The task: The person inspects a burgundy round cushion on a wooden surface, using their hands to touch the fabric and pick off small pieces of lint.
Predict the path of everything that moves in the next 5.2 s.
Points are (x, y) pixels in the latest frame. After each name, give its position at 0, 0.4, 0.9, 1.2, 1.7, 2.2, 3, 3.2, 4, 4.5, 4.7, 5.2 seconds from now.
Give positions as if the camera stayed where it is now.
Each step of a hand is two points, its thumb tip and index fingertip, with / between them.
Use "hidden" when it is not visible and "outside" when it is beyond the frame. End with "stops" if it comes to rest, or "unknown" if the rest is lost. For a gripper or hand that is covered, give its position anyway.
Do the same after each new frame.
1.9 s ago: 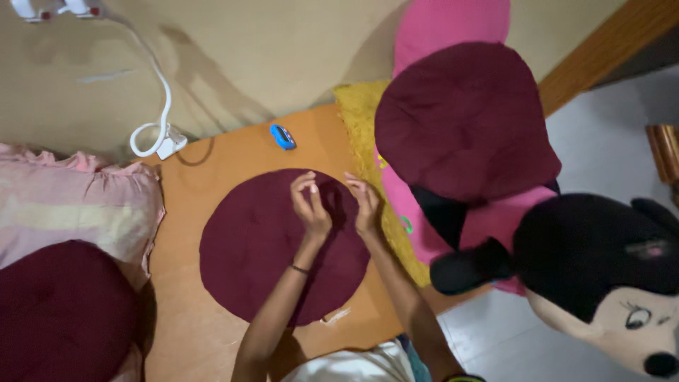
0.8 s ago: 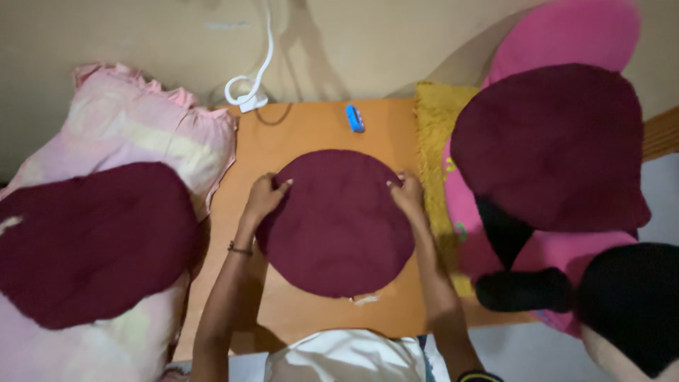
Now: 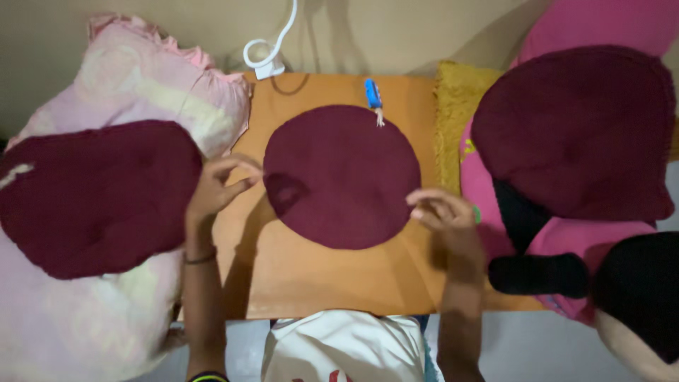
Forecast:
left hand: (258, 182)/(259, 172) (349, 166)/(350, 158) (337, 183)/(342, 183) (337, 191)/(336, 181) (362, 178)/(362, 173) (382, 165)/(385, 162) (378, 159)/(384, 157) (368, 160)/(374, 158) (274, 159)/(279, 157) (295, 174)/(302, 171) (287, 172)/(293, 169) (286, 173)/(291, 170)
right hand: (413, 212)/(414, 196) (375, 177)/(365, 173) (376, 171)/(372, 167) (381, 186)/(377, 182) (423, 177)/(410, 170) (430, 165)/(419, 162) (404, 166)/(393, 163) (403, 166)/(388, 164) (375, 183)/(354, 184) (337, 190)/(318, 190) (340, 179)/(312, 174) (316, 167)/(300, 166)

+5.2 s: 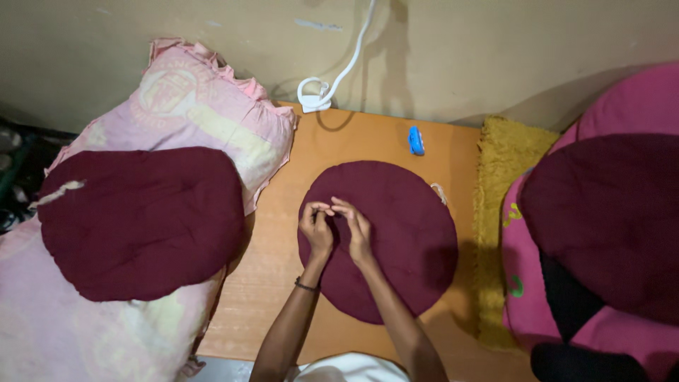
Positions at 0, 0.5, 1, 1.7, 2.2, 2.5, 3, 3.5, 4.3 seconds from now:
left hand: (321, 208)/(326, 207) (332, 213)/(339, 214) (340, 211)/(348, 212) (349, 207)/(357, 206) (363, 210)/(373, 211) (379, 208)/(386, 212) (372, 206)/(380, 210) (379, 217)/(385, 220) (377, 217)/(386, 221)
right hand: (353, 211)/(336, 206) (395, 216)/(372, 213) (412, 236)/(389, 236) (434, 217)/(417, 206) (421, 218)/(411, 207) (437, 221)/(416, 212) (451, 229)/(425, 219) (446, 241)/(419, 225) (460, 235)/(434, 216)

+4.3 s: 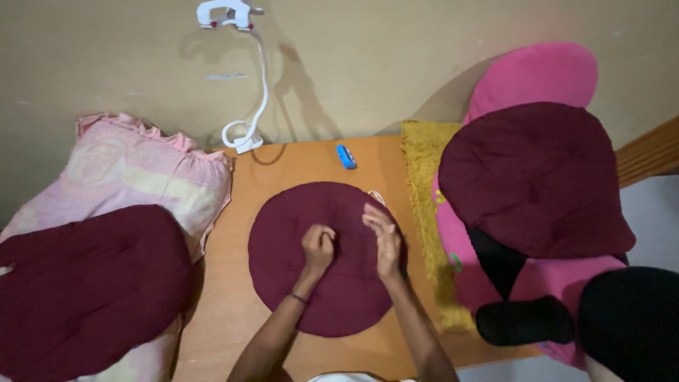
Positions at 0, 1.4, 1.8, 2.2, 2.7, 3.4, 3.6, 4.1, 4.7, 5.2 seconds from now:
burgundy round cushion: (327, 259) (327, 259) (327, 259) (327, 259) (327, 259) (327, 259) (327, 259) (327, 259) (318, 253) (395, 165)
left hand: (323, 230)/(331, 231) (308, 227)/(316, 228) (326, 225)/(333, 226) (330, 230)/(337, 233) (322, 228)/(331, 229) (324, 231)/(333, 233) (322, 232)/(331, 234) (309, 231)/(319, 231) (254, 246)/(240, 240) (296, 189)/(286, 161)
right hand: (393, 225)/(369, 214) (353, 228)/(338, 226) (372, 218)/(350, 219) (366, 216)/(347, 217) (372, 224)/(351, 230) (369, 219)/(351, 222) (361, 225)/(347, 228) (375, 218)/(357, 222) (377, 235)/(395, 225) (493, 166)/(529, 143)

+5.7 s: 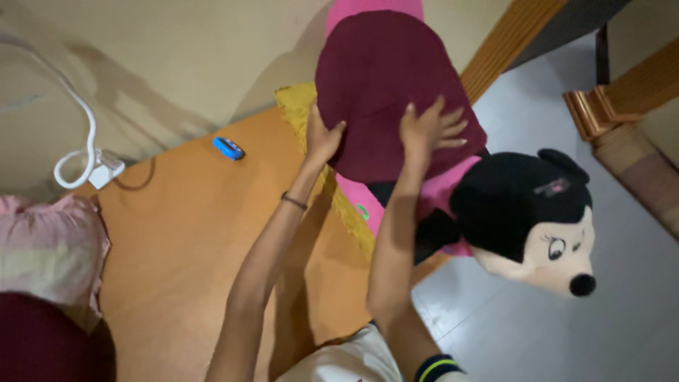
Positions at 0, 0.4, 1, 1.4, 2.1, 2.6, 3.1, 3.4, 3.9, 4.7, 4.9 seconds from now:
burgundy round cushion: (45, 342) (45, 342) outside outside (191, 258) (207, 250) (232, 261) stops
left hand: (343, 122)/(326, 98) (277, 231)/(279, 214) outside outside (116, 345)/(117, 345) (155, 289)/(136, 294) (168, 239)/(169, 228) (229, 240)/(228, 236) (179, 253)/(186, 247) (180, 260)/(186, 256) (180, 260)/(186, 257)
right hand: (398, 103)/(418, 85) (371, 147)/(375, 143) (47, 301)/(69, 263) (15, 304)/(16, 275) (268, 227)/(273, 210) (249, 284)/(243, 253) (271, 205)/(261, 207) (295, 192)/(280, 199) (274, 209)/(266, 216) (270, 219)/(267, 225) (271, 220)/(268, 226)

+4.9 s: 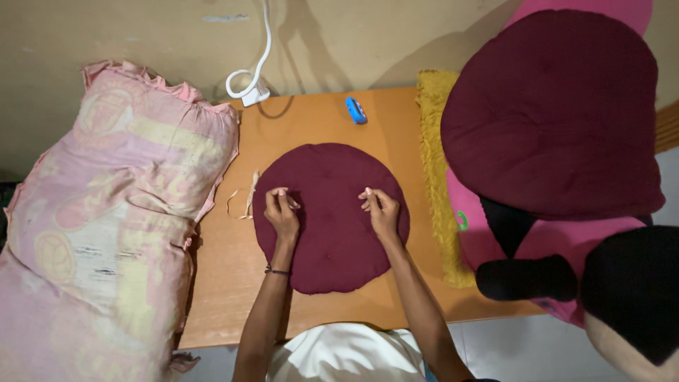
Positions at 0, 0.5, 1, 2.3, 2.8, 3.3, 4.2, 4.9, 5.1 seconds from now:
left hand: (281, 190)/(286, 189) (283, 189)/(288, 189) (328, 217)/(332, 218) (325, 199)/(331, 201) (316, 200)/(327, 201) (299, 211)/(310, 212) (256, 202)/(268, 205) (249, 170)/(258, 169) (234, 170)/(247, 170)
right hand: (368, 191)/(362, 195) (369, 197)/(358, 201) (382, 196)/(368, 199) (357, 194)/(349, 200) (356, 197)/(343, 205) (365, 199)/(347, 209) (292, 205)/(277, 215) (274, 173)/(277, 156) (269, 167)/(270, 151)

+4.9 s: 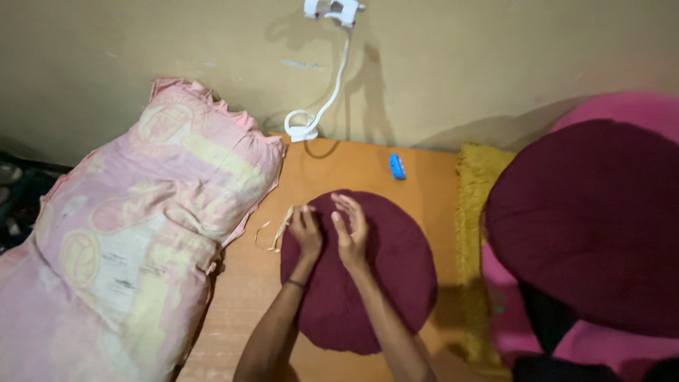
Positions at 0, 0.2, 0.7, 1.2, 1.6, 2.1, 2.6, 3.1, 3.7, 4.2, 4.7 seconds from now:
left hand: (307, 205)/(314, 206) (292, 202)/(303, 205) (314, 202)/(320, 203) (375, 199)/(376, 195) (414, 206)/(414, 201) (400, 246)/(401, 245) (392, 253)/(393, 254) (403, 260)/(405, 261) (413, 274)/(410, 265) (420, 271)/(419, 264) (422, 285)/(422, 280)
right hand: (337, 216)/(342, 200) (329, 208)/(330, 191) (384, 196)/(373, 179) (452, 217)/(432, 203) (448, 252)/(423, 240) (431, 265)/(413, 255) (439, 264)/(417, 256) (444, 270)/(429, 256) (438, 263)/(420, 252) (440, 258)/(421, 252) (420, 263)/(409, 254)

